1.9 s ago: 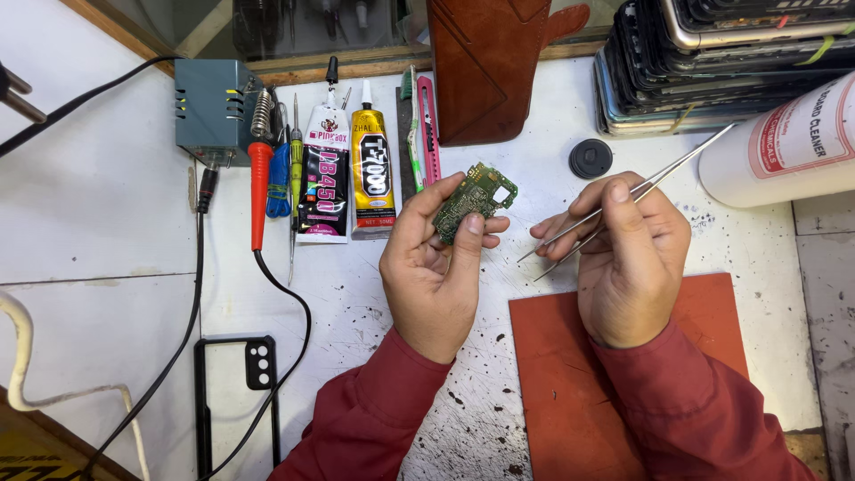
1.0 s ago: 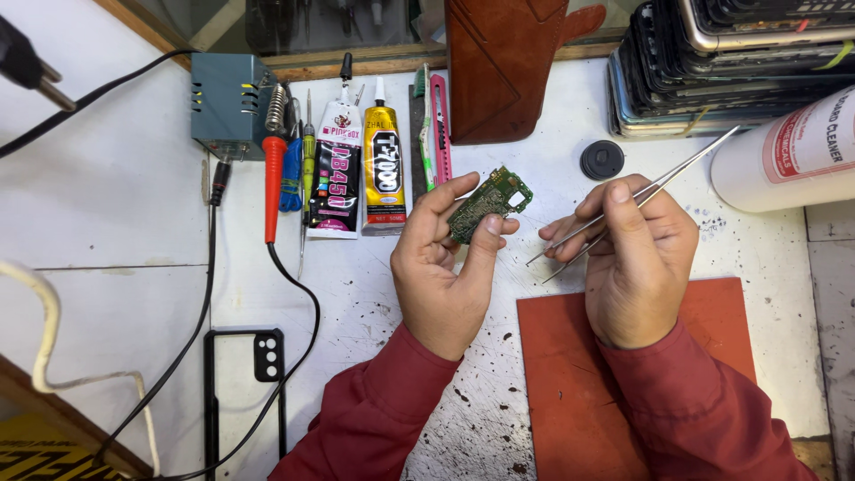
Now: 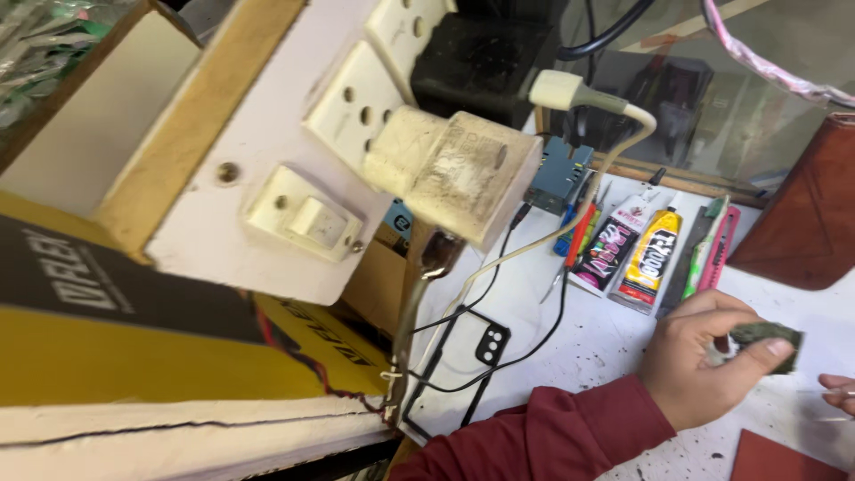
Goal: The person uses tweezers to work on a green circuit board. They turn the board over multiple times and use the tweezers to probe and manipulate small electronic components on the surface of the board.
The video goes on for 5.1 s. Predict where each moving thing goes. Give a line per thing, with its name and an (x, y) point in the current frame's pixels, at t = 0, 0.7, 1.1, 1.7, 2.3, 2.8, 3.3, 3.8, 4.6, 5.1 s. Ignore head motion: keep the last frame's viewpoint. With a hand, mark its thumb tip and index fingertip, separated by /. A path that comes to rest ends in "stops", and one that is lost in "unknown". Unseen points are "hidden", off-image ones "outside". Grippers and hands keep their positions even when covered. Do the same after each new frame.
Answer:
green circuit board: (767, 342) (760, 334) (761, 335) (760, 331) (753, 335) (737, 344) (713, 335) (729, 321) (744, 325) (740, 317)
long metal tweezers: (839, 405) outside outside outside outside outside (848, 414) outside outside outside
left hand: (772, 349)/(763, 345) (793, 349)/(784, 330) (801, 354)/(789, 333) (800, 351)/(784, 330) (799, 347)/(782, 338) (776, 357)/(779, 339) (757, 349)/(735, 338) (776, 327)/(763, 328) (804, 331)/(789, 329) (804, 325)/(786, 325)
right hand: (847, 385)/(830, 376) outside outside outside (849, 379)/outside (824, 389)/(852, 375) (795, 382)/(813, 370) outside outside (853, 333)/outside

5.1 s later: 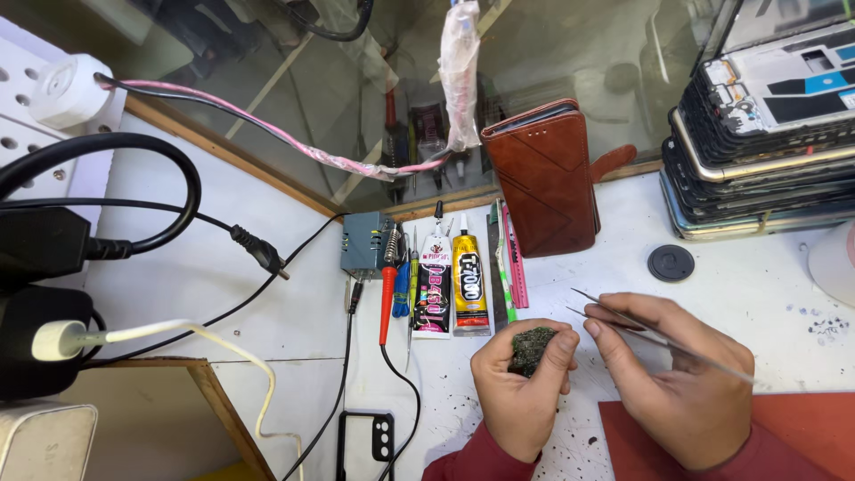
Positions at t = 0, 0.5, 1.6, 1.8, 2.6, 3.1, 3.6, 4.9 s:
green circuit board: (530, 349) (529, 348) (527, 346) (529, 340) (530, 329) (523, 343) (522, 332) (526, 341)
long metal tweezers: (661, 339) (671, 338) (667, 340) (678, 343) (696, 342) (699, 342) (698, 350) (675, 371)
left hand: (572, 334)/(569, 335) (569, 333)/(567, 333) (553, 329)/(568, 333) (540, 323)/(556, 315) (549, 329)/(551, 319) (555, 335)/(554, 342) (545, 334)/(545, 329) (558, 340)/(547, 336)
right hand: (598, 330)/(606, 301) (603, 328)/(614, 301) (605, 330)/(617, 309) (608, 334)/(620, 310) (613, 337)/(628, 313) (617, 338)/(631, 314) (618, 342)/(633, 320) (596, 350)/(607, 331)

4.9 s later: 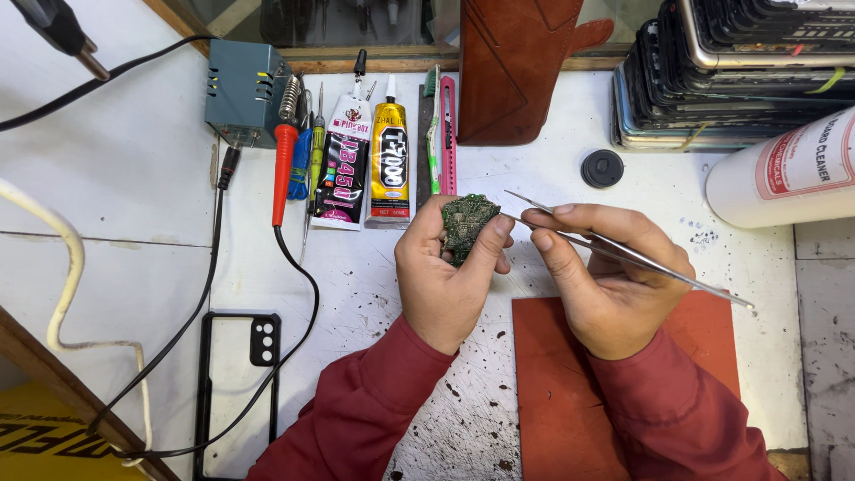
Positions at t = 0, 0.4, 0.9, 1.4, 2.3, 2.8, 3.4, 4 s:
green circuit board: (466, 222) (463, 230) (474, 213) (487, 235) (484, 257) (501, 255) (554, 219) (540, 191)
long metal tweezers: (629, 257) (604, 269) (635, 247) (635, 241) (636, 233) (569, 181) (661, 165) (654, 173)
left hand: (506, 221)/(490, 217) (507, 223)/(486, 227) (489, 218)/(490, 175) (477, 243)/(485, 226) (488, 236)/(463, 265) (497, 249)/(472, 266) (546, 268)/(500, 208) (504, 229)/(480, 176)
right hand: (546, 234)/(565, 212) (535, 238)/(551, 218) (558, 223)/(576, 198) (562, 220)/(578, 193) (564, 223)/(581, 193) (560, 207)/(539, 236) (593, 194)/(588, 206) (577, 209)/(583, 209)

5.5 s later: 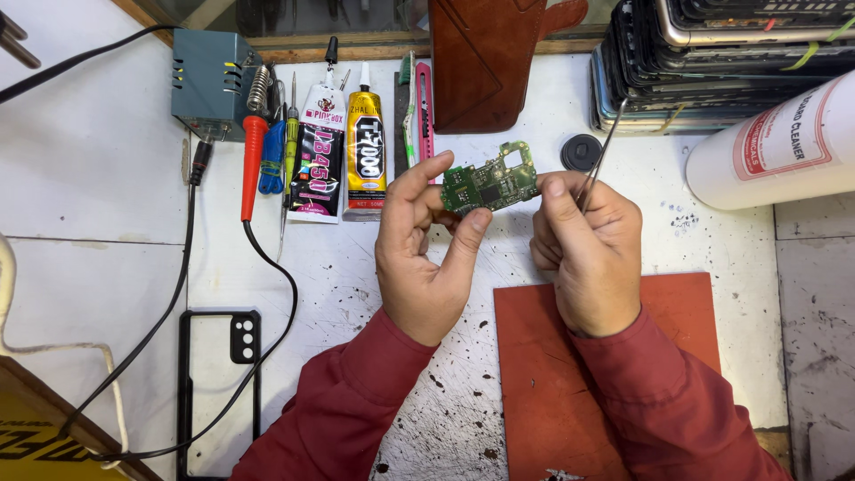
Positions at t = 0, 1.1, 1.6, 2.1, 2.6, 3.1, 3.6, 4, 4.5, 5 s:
green circuit board: (489, 180) (487, 189) (496, 183) (486, 194) (480, 206) (481, 213) (481, 220) (482, 225) (492, 201) (528, 170)
long metal tweezers: (601, 158) (600, 164) (614, 170) (596, 180) (584, 211) hidden hidden hidden (609, 185) (654, 162)
black-rimmed clear phone case: (219, 394) (219, 394) (219, 394) (239, 399) (241, 466) outside outside outside hidden hidden
left hand: (486, 214)/(444, 157) (483, 220)/(446, 174) (430, 371)/(417, 358) outside outside outside outside outside outside (529, 244)/(455, 165)
right hand: (551, 187)/(534, 194) (531, 197)/(542, 205) (542, 196)/(551, 211) (526, 200)/(535, 214) (527, 211)/(544, 223) (525, 205)/(555, 239) (525, 208)/(554, 243) (524, 215)/(542, 238) (535, 211)/(548, 225) (582, 189)/(575, 195)

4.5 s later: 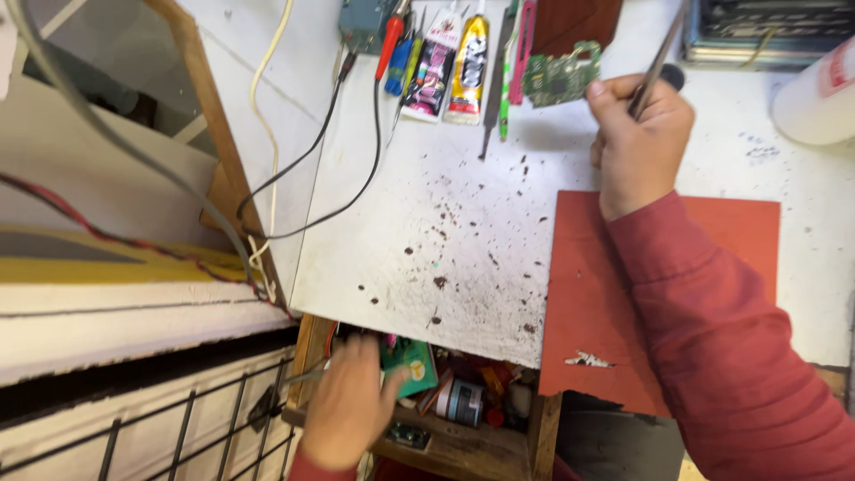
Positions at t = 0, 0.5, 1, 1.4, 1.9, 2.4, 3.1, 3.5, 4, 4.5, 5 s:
green circuit board: (561, 75) (594, 46) (580, 74) (569, 69) (567, 74) (561, 80) (561, 86) (562, 87) (558, 84) (569, 77) (566, 92)
long metal tweezers: (659, 59) (698, 36) (696, 59) (717, 88) (666, 87) (647, 110) (637, 116) (666, 88) (668, 87) (659, 89) (666, 90)
left hand: (408, 369)/(381, 351) (585, 93)/(539, 15) (568, 108)/(548, 46) (558, 111)/(537, 52) (553, 106)/(542, 51) (544, 100)/(538, 53) (544, 105)/(544, 59) (544, 107)/(542, 58) (536, 102)/(534, 55) (543, 100)/(528, 53) (542, 96)/(527, 56)
right hand: (595, 84)/(604, 99) (636, 61)/(630, 70) (635, 83)/(627, 91) (730, 92)/(654, 122) (620, 81)/(623, 83) (579, 106)/(601, 90) (568, 114)/(588, 96) (608, 78)/(625, 69) (614, 74)/(625, 75) (604, 82)/(615, 82) (617, 78)/(622, 86)

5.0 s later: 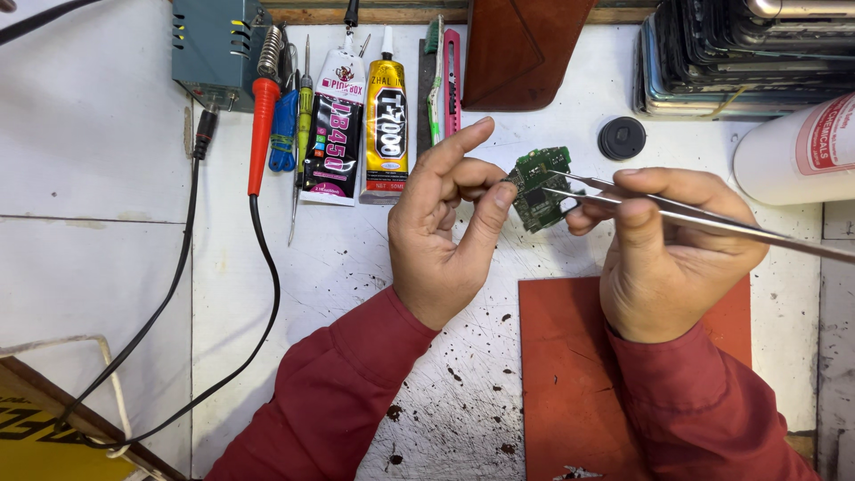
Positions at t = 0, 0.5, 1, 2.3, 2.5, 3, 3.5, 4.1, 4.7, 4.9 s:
green circuit board: (544, 188) (515, 217) (540, 202) (531, 202) (530, 203) (533, 206) (539, 204) (531, 209) (527, 201) (527, 193)
long metal tweezers: (701, 222) (620, 195) (646, 225) (624, 269) (628, 266) (615, 253) (615, 240) (606, 247) (657, 221) (665, 160)
left hand: (509, 190)/(481, 132) (507, 194)/(482, 143) (523, 205)/(519, 190) (526, 213)/(516, 208) (525, 211)/(514, 209) (521, 209)/(518, 204) (526, 208)/(516, 196) (519, 208)/(514, 200) (529, 210)/(493, 170) (531, 209)/(506, 197)
right hand: (628, 200)/(626, 189) (546, 209)/(553, 196) (548, 206)/(564, 199) (544, 217)/(555, 197) (543, 217)/(556, 198) (536, 218)/(553, 208) (544, 209)/(554, 198) (539, 211)/(551, 208) (562, 197)/(569, 192) (572, 194)/(568, 172)

